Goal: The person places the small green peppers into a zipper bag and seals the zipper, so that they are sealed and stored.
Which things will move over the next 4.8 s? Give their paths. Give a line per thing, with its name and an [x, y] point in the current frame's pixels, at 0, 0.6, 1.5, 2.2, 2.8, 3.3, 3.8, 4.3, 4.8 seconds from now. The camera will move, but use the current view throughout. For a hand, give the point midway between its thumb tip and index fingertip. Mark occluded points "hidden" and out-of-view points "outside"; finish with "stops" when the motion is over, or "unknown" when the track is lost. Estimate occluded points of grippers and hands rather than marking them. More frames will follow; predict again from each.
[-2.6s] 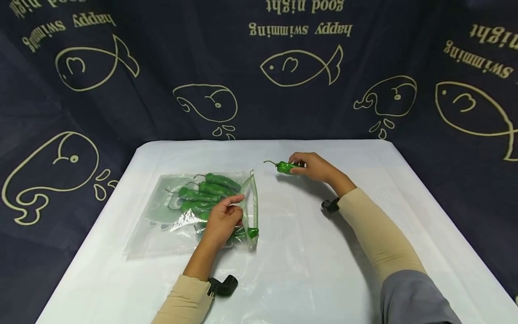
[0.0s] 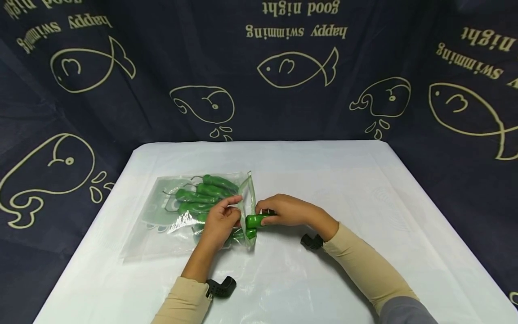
small green pepper: [260, 220] [258, 220] [255, 222] [252, 222] [251, 223] [249, 223] [248, 223] stops

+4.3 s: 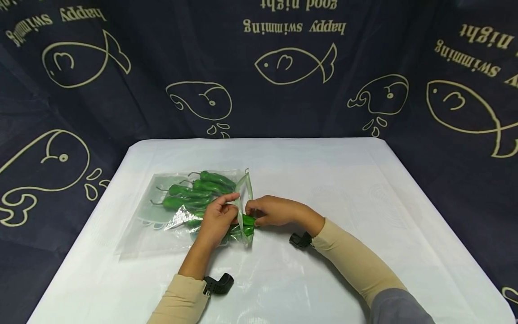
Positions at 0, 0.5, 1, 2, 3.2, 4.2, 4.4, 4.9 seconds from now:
small green pepper: [244, 221] [241, 220] [239, 220] [230, 218] hidden hidden hidden [222, 218]
right hand: [253, 223] [252, 222] [251, 221] [250, 219] [255, 223] [251, 198] [251, 183] [248, 175]

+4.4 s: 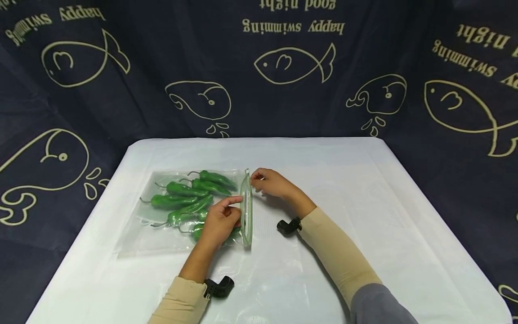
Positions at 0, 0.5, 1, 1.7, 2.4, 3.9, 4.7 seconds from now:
left hand: [242, 206] [245, 209] [251, 219] [239, 177] [241, 162] [246, 170] [247, 170]

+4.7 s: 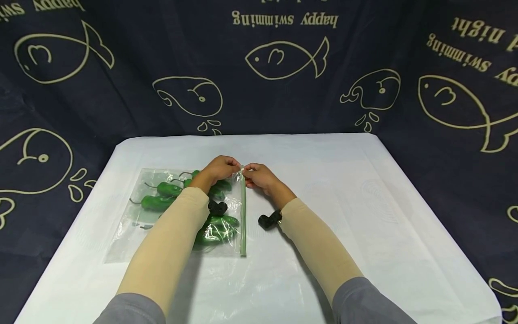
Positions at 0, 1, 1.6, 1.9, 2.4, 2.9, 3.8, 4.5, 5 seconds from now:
right hand: [242, 172] [241, 173] [242, 175] [241, 176] [242, 179] [242, 182] [243, 191] [244, 195] [244, 197]

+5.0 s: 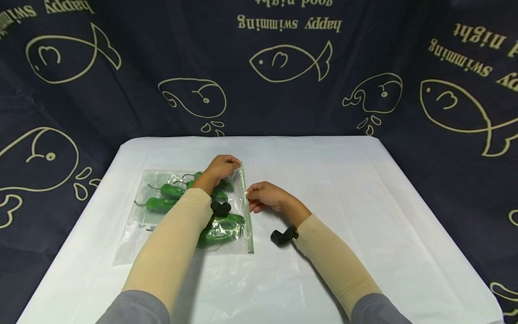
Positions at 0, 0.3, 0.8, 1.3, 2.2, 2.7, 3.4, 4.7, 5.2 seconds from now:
right hand: [246, 198] [246, 200] [246, 203] [247, 205] [248, 212] [248, 216] [248, 222] [249, 232] [251, 239]

